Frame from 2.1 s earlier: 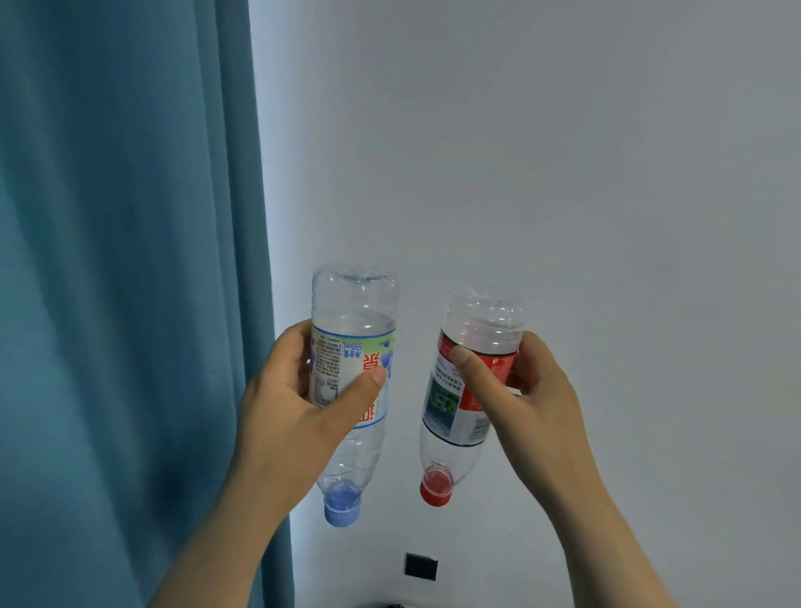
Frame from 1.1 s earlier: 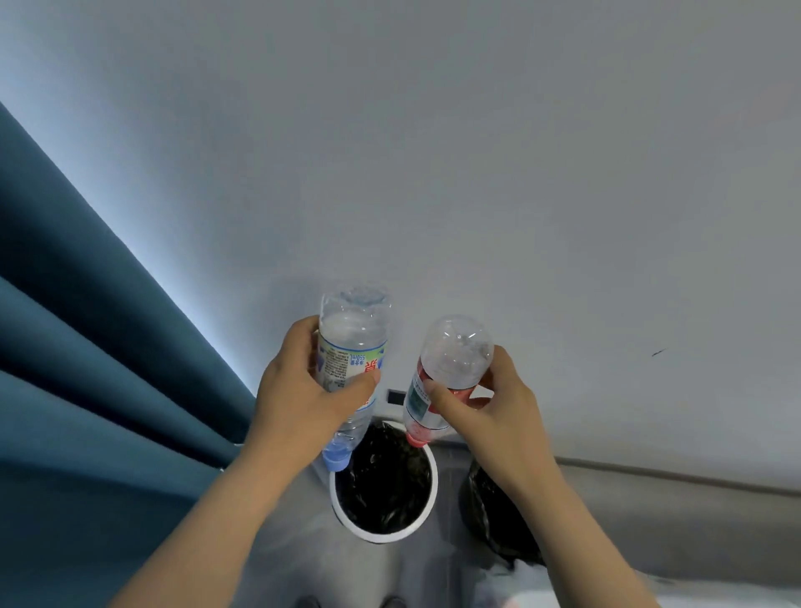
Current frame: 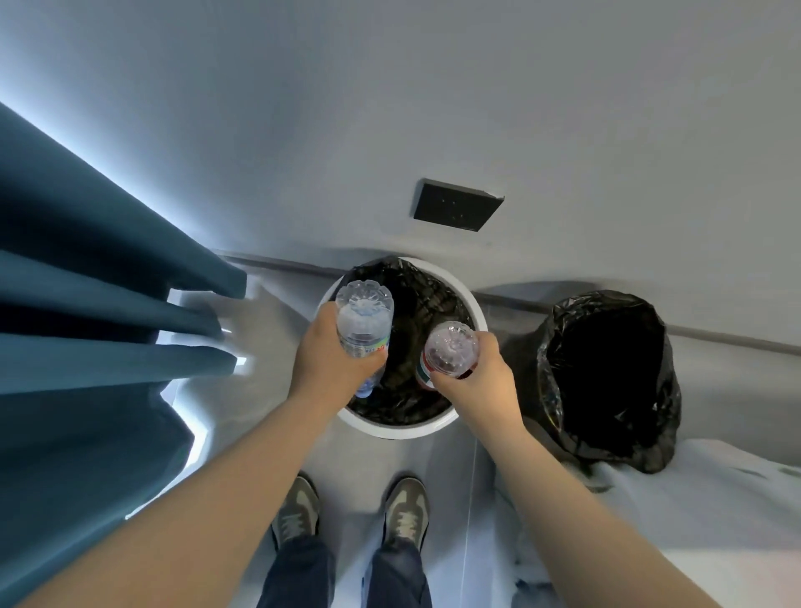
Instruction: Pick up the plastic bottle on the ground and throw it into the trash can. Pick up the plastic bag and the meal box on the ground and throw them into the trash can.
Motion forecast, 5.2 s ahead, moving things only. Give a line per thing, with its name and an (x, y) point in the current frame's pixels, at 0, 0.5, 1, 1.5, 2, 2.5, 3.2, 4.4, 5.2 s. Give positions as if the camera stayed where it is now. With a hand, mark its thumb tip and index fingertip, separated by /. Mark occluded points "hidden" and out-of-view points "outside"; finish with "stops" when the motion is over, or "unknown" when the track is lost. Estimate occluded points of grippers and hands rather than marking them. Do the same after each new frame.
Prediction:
clear plastic bottle with blue cap: (363, 331) (402, 338) (402, 338) (402, 338) (402, 338) (402, 338) hidden hidden hidden
clear plastic bottle with red cap and red label: (447, 353) (400, 384) (400, 384) (400, 384) (400, 384) (400, 384) hidden hidden hidden
left hand: (386, 352)/(356, 314) (385, 365)/(360, 323) (339, 397)/(331, 347) (145, 605)/(183, 452) unknown
right hand: (432, 369)/(460, 342) (432, 371)/(458, 336) (455, 404)/(459, 354) outside/(528, 471) unknown

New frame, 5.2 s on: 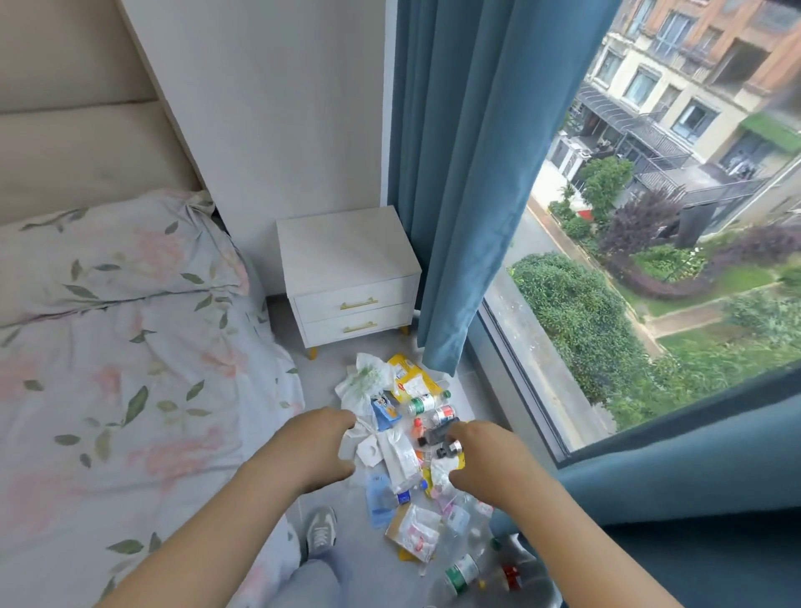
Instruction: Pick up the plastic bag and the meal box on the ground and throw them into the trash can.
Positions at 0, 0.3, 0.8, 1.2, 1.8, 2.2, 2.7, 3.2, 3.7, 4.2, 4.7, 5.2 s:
white plastic bag with green print, bunched with a blue snack packet: (364, 381) (364, 381) (364, 381) (364, 381) (364, 381) (364, 381) (364, 381) (364, 381) (371, 389) (386, 404) (404, 406) (403, 409)
white clamshell meal box: hidden hidden hidden hidden (352, 424) (352, 424) (352, 424) (346, 428) (343, 432) (344, 432) (363, 444) (366, 446)
left hand: (354, 455)/(355, 424) (316, 384)/(320, 365) (328, 372)/(333, 357) (351, 376)/(353, 367) (349, 404)/(351, 395) (338, 428)/(337, 419) (342, 430)/(339, 415) (341, 438)/(334, 417) (338, 443)/(332, 422) (340, 444)/(332, 425) (358, 454)/(352, 435) (367, 453)/(358, 439)
right hand: (459, 461)/(448, 437) (406, 416)/(405, 396) (415, 392)/(417, 380) (418, 395)/(421, 386) (399, 417)/(405, 409) (383, 440)/(390, 432) (373, 441)/(382, 433) (375, 429)/(382, 418) (361, 426)/(367, 406) (379, 432)/(386, 424) (400, 434)/(409, 428) (394, 454)/(408, 430)

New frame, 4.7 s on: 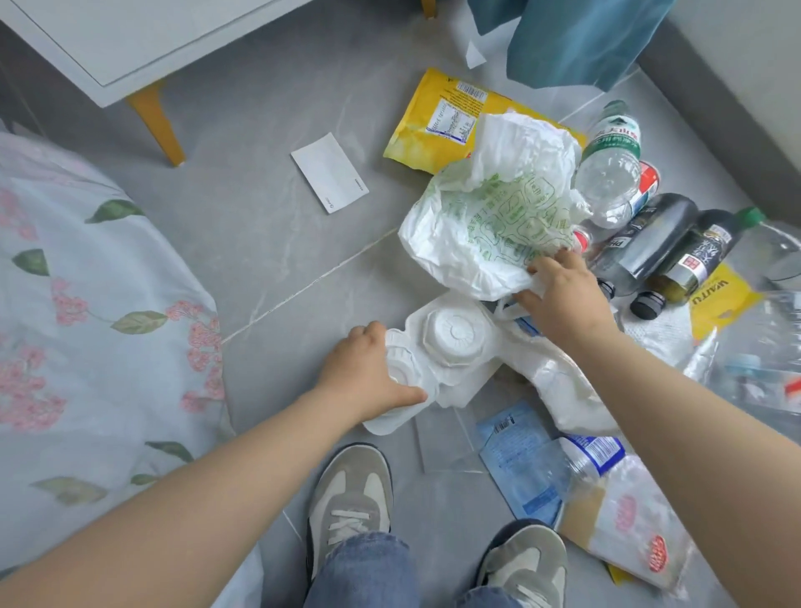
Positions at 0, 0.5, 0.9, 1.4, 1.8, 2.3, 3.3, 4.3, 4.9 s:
white plastic bag with green print, bunched with a blue snack packet: (496, 213) (497, 222) (493, 226) (501, 212) (492, 236) (495, 229) (543, 159) hidden hidden
white clamshell meal box: (428, 357) (437, 357) (434, 363) (421, 343) (408, 343) (401, 342) (420, 319) hidden hidden
left hand: (426, 389)/(384, 338) (447, 377)/(402, 341) (443, 385)/(405, 352) (428, 373)/(385, 349) (418, 369)/(368, 333) (411, 372)/(367, 354) (428, 362)/(370, 336) unknown
right hand: (519, 293)/(533, 267) (526, 353)/(533, 274) (520, 346)/(528, 292) (549, 298)/(566, 308) (509, 345)/(525, 335) (518, 307)/(535, 318) (574, 261)/(592, 288) unknown

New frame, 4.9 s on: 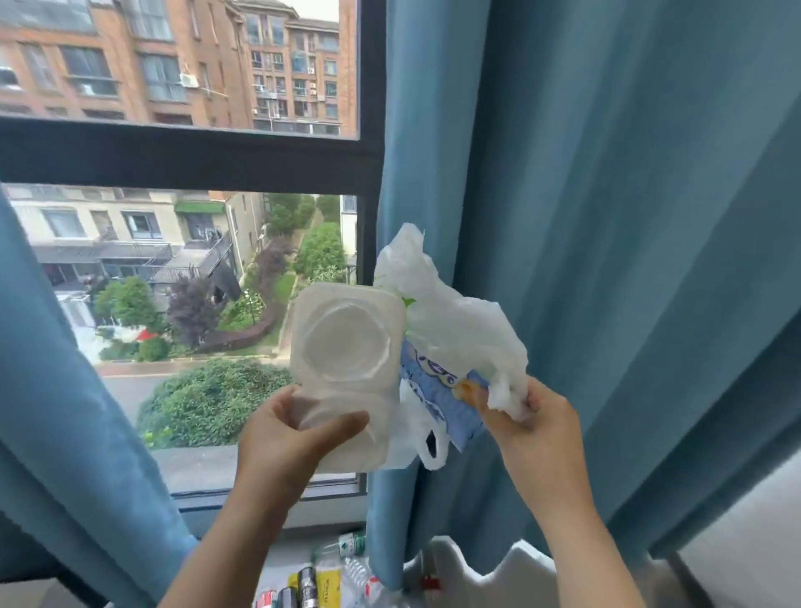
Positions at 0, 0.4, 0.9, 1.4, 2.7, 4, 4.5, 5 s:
white plastic bag with green print, bunched with a blue snack packet: (451, 328) (712, 289) outside outside outside outside outside outside
white clamshell meal box: (345, 376) (549, 337) (774, 364) outside outside outside outside outside
left hand: (371, 429)/(340, 403) (589, 389)/(545, 360) outside/(761, 376) outside outside outside outside outside
right hand: (472, 391)/(469, 389) (724, 356)/(713, 365) outside outside outside outside outside outside

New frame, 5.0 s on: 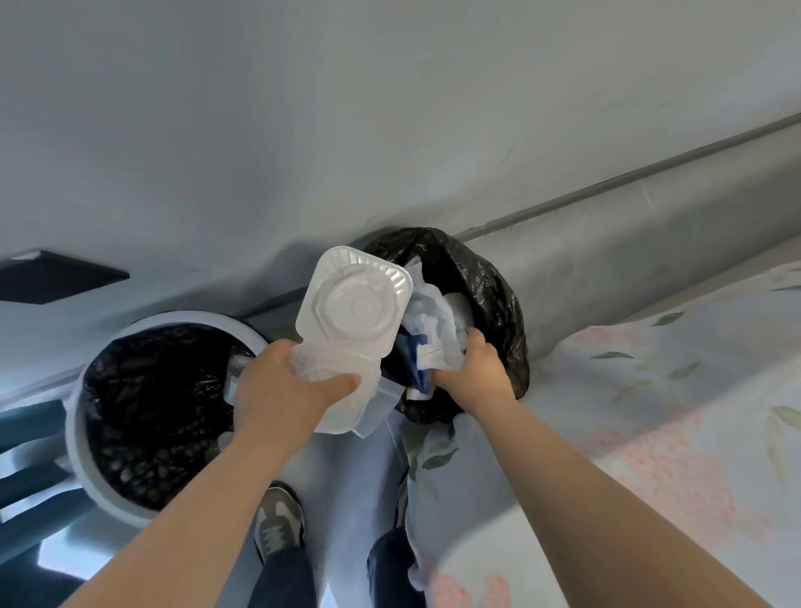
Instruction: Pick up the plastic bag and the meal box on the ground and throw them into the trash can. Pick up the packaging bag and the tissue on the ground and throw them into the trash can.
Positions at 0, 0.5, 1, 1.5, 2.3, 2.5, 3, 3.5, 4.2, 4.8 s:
white plastic bag with green print, bunched with a blue snack packet: (432, 328) (462, 321) (462, 321) (462, 321) (462, 321) (462, 321) hidden hidden hidden hidden
white clamshell meal box: (347, 338) (395, 316) (407, 348) (421, 332) (421, 332) (421, 332) (421, 332) hidden hidden hidden
left hand: (357, 369)/(312, 353) (412, 344)/(370, 326) (435, 360)/(389, 348) (433, 310)/(398, 287) (400, 375)/(385, 351) (404, 371)/(392, 345) unknown
right hand: (429, 369)/(465, 335) (513, 383)/(504, 366) (537, 375)/(531, 358) (529, 370)/(525, 353) (518, 375)/(510, 357) (550, 377)/(541, 358) unknown

